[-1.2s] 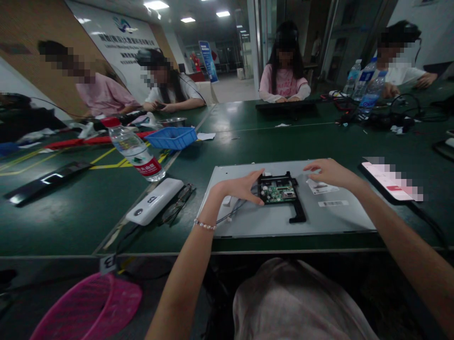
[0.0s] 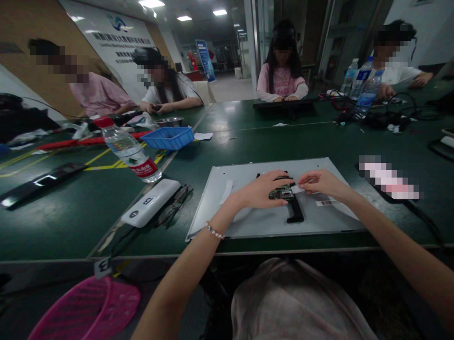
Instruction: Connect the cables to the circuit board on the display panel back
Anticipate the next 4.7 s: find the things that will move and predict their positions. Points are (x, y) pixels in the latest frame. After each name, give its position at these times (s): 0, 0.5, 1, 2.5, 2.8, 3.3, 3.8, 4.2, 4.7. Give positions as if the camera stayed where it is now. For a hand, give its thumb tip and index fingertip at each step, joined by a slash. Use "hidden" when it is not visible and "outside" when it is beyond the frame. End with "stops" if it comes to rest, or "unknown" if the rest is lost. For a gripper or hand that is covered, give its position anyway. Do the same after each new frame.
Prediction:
white tape strip: (227, 191) (227, 191) (227, 191) (227, 191) (227, 191) (227, 191) (227, 191) (226, 195) (241, 198)
left hand: (287, 204)/(297, 183) (289, 204)/(299, 195) (288, 204)/(300, 195) (289, 206)/(300, 197) (289, 205)/(300, 194) (268, 170)/(272, 156) (232, 180)/(234, 173) (234, 184)/(235, 186) (241, 186)/(242, 186)

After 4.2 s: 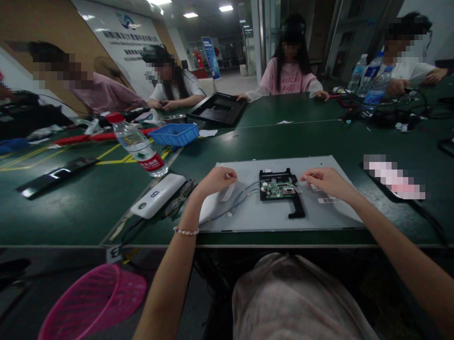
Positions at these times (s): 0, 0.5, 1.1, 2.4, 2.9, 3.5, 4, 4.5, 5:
white tape strip: (229, 190) (243, 192) (247, 195) (247, 195) (244, 196) (245, 195) stops
left hand: (237, 180)/(237, 182) (243, 182)/(245, 182) (248, 200)/(247, 196) (251, 204)/(248, 191) stops
right hand: (305, 178)/(301, 182) (305, 179)/(301, 183) (305, 181)/(302, 186) (307, 179)/(303, 181) (306, 176)/(302, 178) (306, 177)/(302, 179) (300, 191)/(293, 183) (303, 187)/(297, 187) (303, 191)/(297, 185)

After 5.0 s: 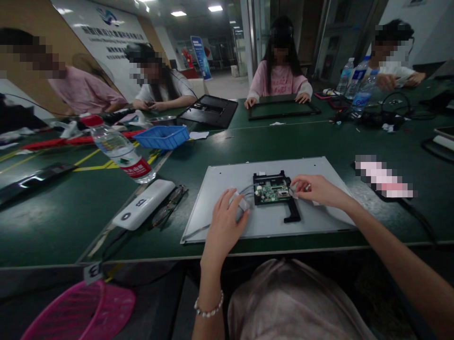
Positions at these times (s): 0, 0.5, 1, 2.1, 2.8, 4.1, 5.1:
white tape strip: (242, 202) (240, 198) (238, 198) (237, 193) (227, 188) hidden hidden
short white tape strip: (292, 192) (293, 189) (307, 186) stops
left hand: (245, 211)/(246, 197) (246, 213)/(246, 202) (243, 212)/(247, 210) (231, 202)/(235, 200) (220, 191)/(225, 189) (253, 176)/(257, 177) (254, 176)/(257, 177)
right hand: (298, 195)/(292, 189) (297, 196)/(290, 189) (308, 176)/(305, 169) (300, 171)/(296, 173) (301, 170)/(295, 171) (278, 167)/(276, 168) (266, 177)/(261, 177)

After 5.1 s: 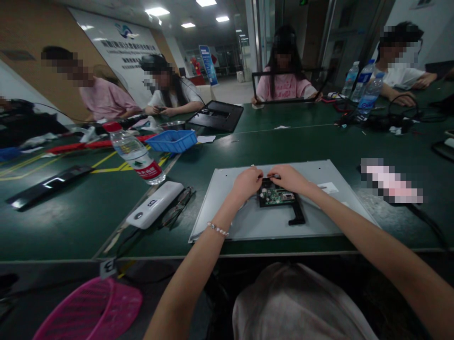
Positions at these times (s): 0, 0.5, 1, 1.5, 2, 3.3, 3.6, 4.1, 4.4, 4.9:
short white tape strip: (312, 188) (312, 188) (311, 188) (301, 185) (297, 191) stops
left hand: (260, 178)/(262, 179) (259, 178)/(262, 179) (259, 178)/(263, 179) (259, 178)/(262, 179) (271, 176)/(278, 170) (290, 203)/(298, 195) (291, 204)/(299, 195) unknown
right hand: (271, 179)/(267, 179) (304, 171)/(298, 168) (312, 184)/(309, 184) (303, 183)/(302, 182) (301, 191)/(299, 191) (301, 193)/(298, 190) (301, 192)/(297, 189) (300, 195)/(297, 192) (300, 194)/(296, 192) (297, 186)/(296, 188)

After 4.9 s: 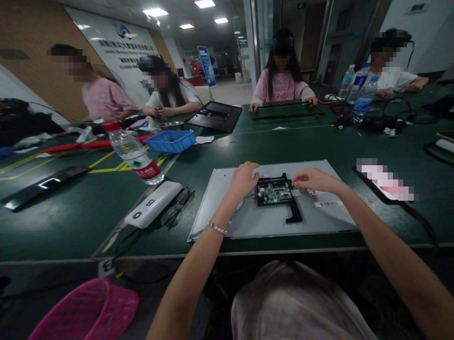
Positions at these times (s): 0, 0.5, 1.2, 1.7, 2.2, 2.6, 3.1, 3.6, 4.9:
left hand: (257, 173)/(261, 167) (246, 175)/(248, 173) (238, 179)/(241, 177) (244, 177)/(238, 181) (229, 182)/(238, 182) (240, 176)/(243, 174) (263, 183)/(268, 178) (267, 176)/(266, 179) (267, 176)/(268, 177)

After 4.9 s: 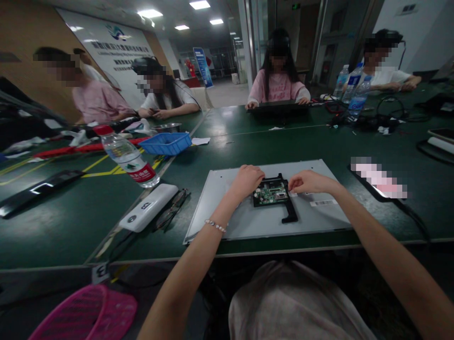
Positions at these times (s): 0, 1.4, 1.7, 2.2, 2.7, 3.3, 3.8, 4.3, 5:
white tape strip: (228, 191) (228, 191) (228, 191) (228, 191) (228, 191) (229, 193) (236, 202) stops
left hand: (263, 177)/(264, 178) (285, 193)/(292, 187) (287, 201)/(292, 198) (287, 202)/(292, 199) (234, 186)/(236, 178) (227, 181)/(230, 182) (229, 193)/(230, 181) (239, 208)/(240, 196) (241, 209)/(238, 196)
right hand: (294, 192)/(290, 192) (295, 190)/(291, 191) (295, 192)/(289, 188) (300, 194)/(295, 192) (307, 202)/(299, 201) (306, 206)/(296, 204) stops

